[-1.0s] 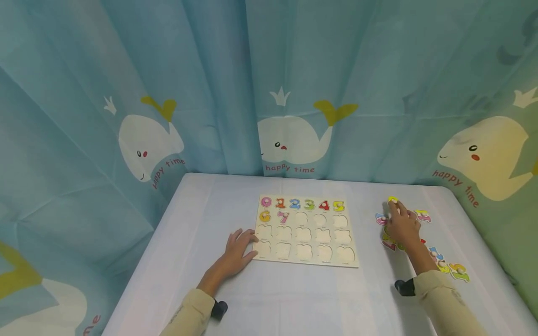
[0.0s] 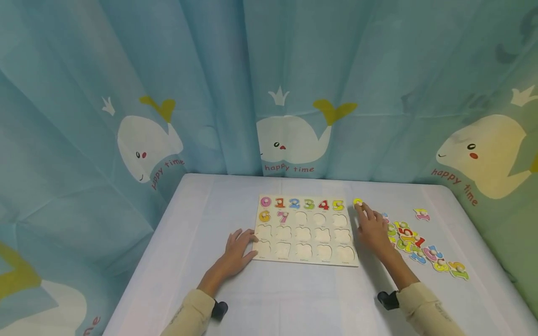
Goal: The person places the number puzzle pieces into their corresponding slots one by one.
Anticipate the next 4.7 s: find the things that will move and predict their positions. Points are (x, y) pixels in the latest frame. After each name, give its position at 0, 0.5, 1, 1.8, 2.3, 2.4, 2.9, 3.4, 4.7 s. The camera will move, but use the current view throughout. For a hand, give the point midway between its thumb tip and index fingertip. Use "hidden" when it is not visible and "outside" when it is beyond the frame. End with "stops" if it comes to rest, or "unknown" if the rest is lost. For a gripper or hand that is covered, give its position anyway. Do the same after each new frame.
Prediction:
yellow number 8 puzzle piece: (358, 203) (340, 211) (325, 220) (304, 219) stops
right hand: (359, 216) (343, 227) (329, 232) (304, 227) (299, 224) (299, 224) (300, 225) (314, 216) (382, 216)

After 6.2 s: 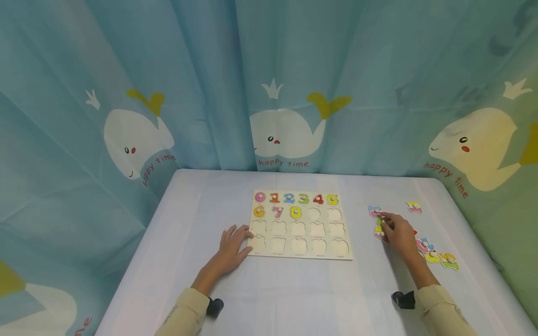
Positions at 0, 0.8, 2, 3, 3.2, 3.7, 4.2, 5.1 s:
green number 9 puzzle piece: (382, 223) (382, 223) (384, 224) (379, 220) (372, 217) (352, 213) (326, 211) (315, 210)
right hand: (383, 219) (384, 220) (383, 220) (374, 214) (368, 213) (347, 209) (323, 211) (310, 207)

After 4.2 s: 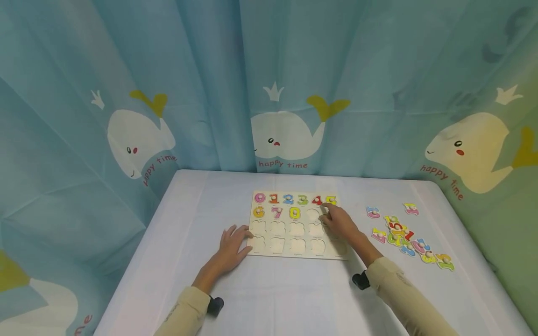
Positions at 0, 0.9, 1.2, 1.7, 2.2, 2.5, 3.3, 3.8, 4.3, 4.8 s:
green number 9 puzzle piece: (324, 212) (314, 211) stops
blue and pink number 10 puzzle piece: (372, 213) (372, 213) (372, 213) (372, 213) hidden hidden (373, 210) (370, 210) (361, 207) (350, 211)
right hand: (322, 211) (309, 208) (308, 208) (309, 208) (351, 198) (370, 203) (374, 207) (373, 206) (362, 204) (352, 207)

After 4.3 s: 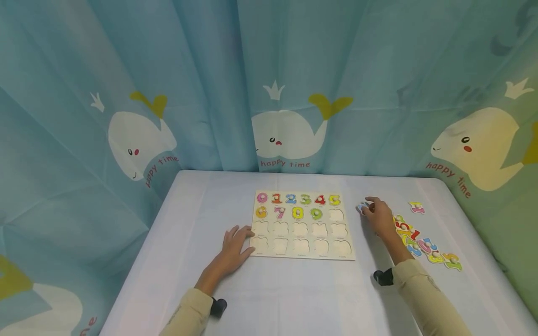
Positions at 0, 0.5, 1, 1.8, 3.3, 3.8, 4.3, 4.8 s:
blue and pink number 10 puzzle piece: (365, 206) (354, 210) (347, 213) (338, 214) stops
right hand: (366, 204) (355, 206) (348, 209) (338, 210) (336, 207) (358, 200) (379, 205) (410, 215)

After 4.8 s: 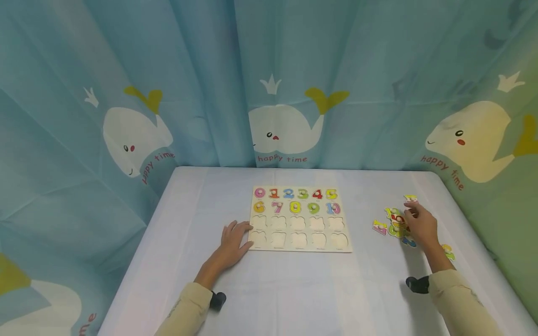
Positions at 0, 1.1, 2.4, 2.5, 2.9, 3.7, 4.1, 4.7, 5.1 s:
yellow and red number 11 puzzle piece: hidden (407, 224) (377, 214) (374, 213) (362, 212) (345, 215) (337, 219) (332, 221) (321, 221)
right hand: (405, 208) (408, 212) (379, 207) (376, 207) (363, 207) (345, 211) (337, 215) (329, 217) (319, 217)

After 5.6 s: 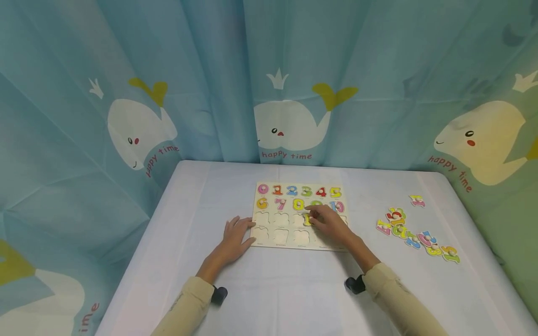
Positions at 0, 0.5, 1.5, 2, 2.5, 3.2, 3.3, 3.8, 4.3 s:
yellow and red number 11 puzzle piece: (309, 219) (290, 220) (266, 219) stops
right hand: (307, 215) (287, 216) (263, 216) (257, 215) (257, 215) (278, 205) (282, 204) (323, 201) (360, 204)

